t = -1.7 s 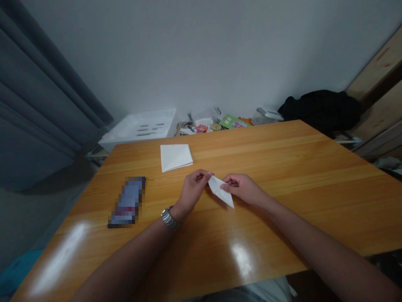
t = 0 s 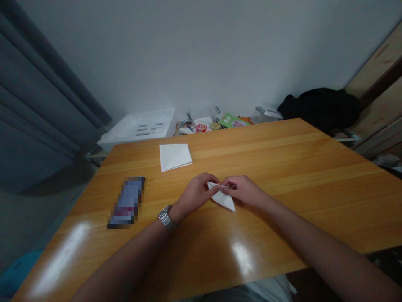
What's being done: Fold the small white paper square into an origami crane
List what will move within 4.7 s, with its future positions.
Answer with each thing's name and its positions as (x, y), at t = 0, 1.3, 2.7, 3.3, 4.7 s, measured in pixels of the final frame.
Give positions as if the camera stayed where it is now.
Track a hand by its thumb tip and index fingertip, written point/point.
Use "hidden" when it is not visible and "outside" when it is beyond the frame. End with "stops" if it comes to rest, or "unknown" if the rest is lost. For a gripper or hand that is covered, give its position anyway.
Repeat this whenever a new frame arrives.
small folded white paper: (222, 197) (222, 193) (218, 195) (215, 191) (224, 186)
right hand: (221, 190)/(221, 192) (223, 184)/(221, 187) (223, 186)/(221, 189) (226, 184)/(226, 190) (228, 180)/(227, 184)

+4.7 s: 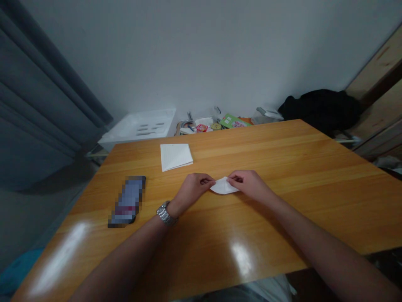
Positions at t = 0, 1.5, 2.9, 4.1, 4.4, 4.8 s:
right hand: (228, 180)/(228, 184) (227, 186)/(225, 187) (226, 182)/(223, 176) (226, 183)/(222, 182) (225, 182)/(224, 185) (225, 184)/(224, 185)

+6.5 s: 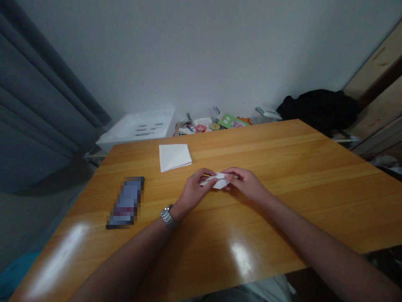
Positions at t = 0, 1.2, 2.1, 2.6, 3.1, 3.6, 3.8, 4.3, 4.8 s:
right hand: (226, 176)/(222, 176) (226, 175)/(224, 174) (227, 172)/(223, 173) (225, 174)/(223, 176) (225, 174)/(222, 177) (228, 173)/(223, 174) (227, 173)/(224, 175) (234, 164)/(228, 171) (228, 171)/(226, 179)

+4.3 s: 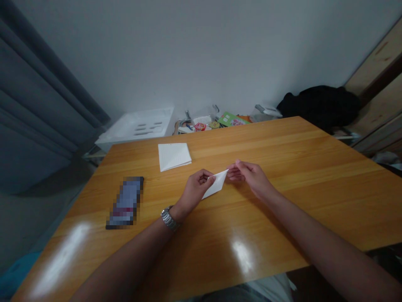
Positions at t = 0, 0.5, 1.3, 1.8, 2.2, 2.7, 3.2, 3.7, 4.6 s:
small folded white paper: (216, 183) (217, 182) (218, 188) (215, 185) (216, 187) (218, 180) (221, 183) (224, 176) (223, 180)
right hand: (234, 162)/(228, 170) (228, 169)/(226, 178) (223, 181)/(222, 184) (226, 180)/(224, 185) (222, 182)/(221, 190) (225, 177)/(224, 184) (224, 177)/(222, 181) (228, 171)/(227, 175) (226, 175)/(225, 179)

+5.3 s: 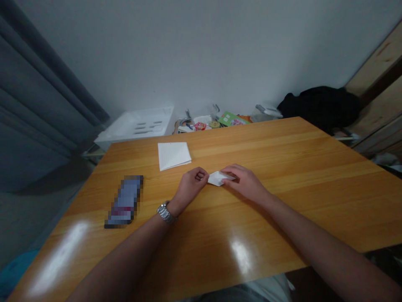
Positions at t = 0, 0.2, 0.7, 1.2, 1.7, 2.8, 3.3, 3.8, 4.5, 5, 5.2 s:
left hand: (209, 175)/(208, 178) (207, 177)/(208, 178) (214, 187)/(214, 187) (215, 187)/(214, 184) (217, 184)/(217, 184) (213, 181)/(215, 180) (213, 180)/(215, 179) (212, 181)/(215, 179) (213, 183)/(217, 184) stops
right hand: (223, 180)/(220, 173) (222, 186)/(217, 181) (222, 185)/(217, 183) (221, 184)/(218, 185) (221, 183)/(219, 185) (220, 178)/(219, 180) (219, 179)/(219, 180) (219, 179)/(219, 177) (222, 178)/(221, 177) (224, 180)/(220, 178) (222, 180)/(221, 181)

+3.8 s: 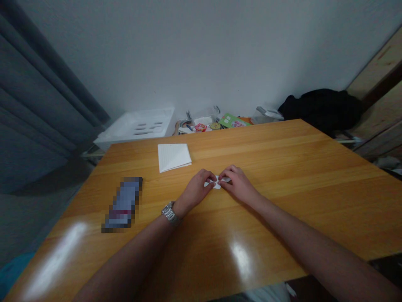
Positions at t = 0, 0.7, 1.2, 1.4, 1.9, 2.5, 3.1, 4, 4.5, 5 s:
left hand: (213, 183)/(216, 181) (214, 186)/(218, 186) (215, 187)/(218, 186) (214, 186)/(217, 185) (215, 185)/(215, 184) (215, 183)/(215, 183) (214, 180)/(215, 175) (216, 189)/(220, 183) stops

